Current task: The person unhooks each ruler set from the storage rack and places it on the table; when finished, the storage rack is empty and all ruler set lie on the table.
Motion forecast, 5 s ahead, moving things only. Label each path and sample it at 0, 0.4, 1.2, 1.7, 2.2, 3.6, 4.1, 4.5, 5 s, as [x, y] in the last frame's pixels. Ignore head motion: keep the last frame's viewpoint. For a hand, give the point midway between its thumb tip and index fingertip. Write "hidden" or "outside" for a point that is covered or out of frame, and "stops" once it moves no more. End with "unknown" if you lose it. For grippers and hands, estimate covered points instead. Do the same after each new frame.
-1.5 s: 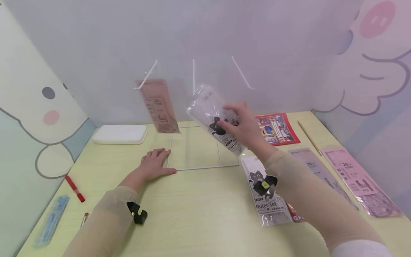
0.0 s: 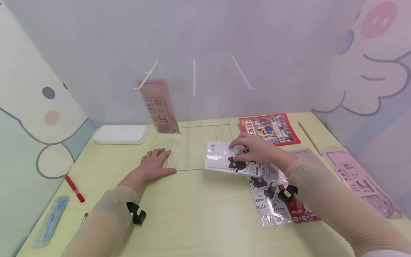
white ruler set with black cat: [235, 158] [231, 178] [208, 187] stops
pink ruler set pack: [159, 106] [159, 106] [159, 106] [159, 106] [159, 106] [176, 102] [173, 109] [167, 108] [182, 127]
right hand: [231, 155] [223, 175] [198, 186] [197, 182] [182, 131] [177, 99] [175, 107] [174, 110] [184, 126]

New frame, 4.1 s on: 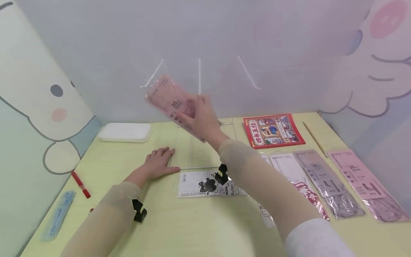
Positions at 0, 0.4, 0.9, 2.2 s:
pink ruler set pack: [178, 108] [171, 107] [187, 126] [220, 203]
right hand: [180, 106] [179, 109] [188, 125] [214, 203]

